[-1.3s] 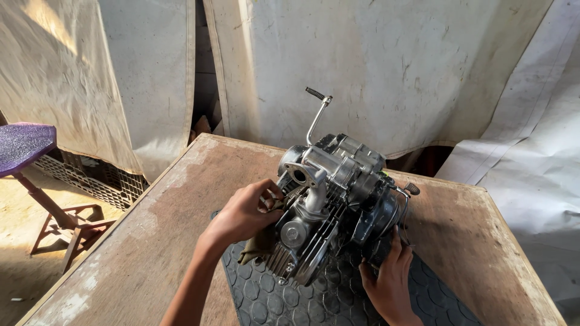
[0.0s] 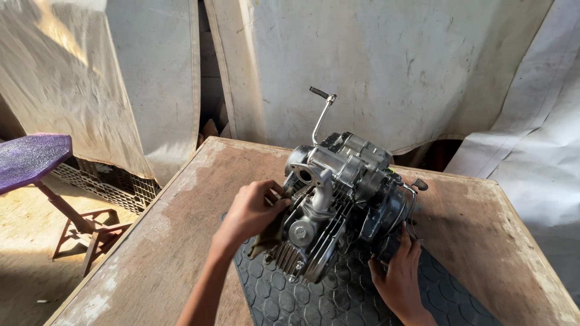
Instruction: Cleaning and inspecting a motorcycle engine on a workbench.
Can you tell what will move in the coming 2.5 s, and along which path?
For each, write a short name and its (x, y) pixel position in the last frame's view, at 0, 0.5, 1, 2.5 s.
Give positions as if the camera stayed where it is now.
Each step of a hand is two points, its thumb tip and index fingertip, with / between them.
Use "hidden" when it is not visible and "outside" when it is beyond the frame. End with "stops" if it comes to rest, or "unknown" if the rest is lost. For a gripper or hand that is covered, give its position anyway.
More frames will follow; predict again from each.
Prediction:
olive-brown cleaning rag: (268, 235) (265, 236) (291, 195) hidden
left hand: (287, 205)/(283, 195) (287, 208)/(282, 213) (290, 195)/(281, 213) (316, 216)/(289, 185)

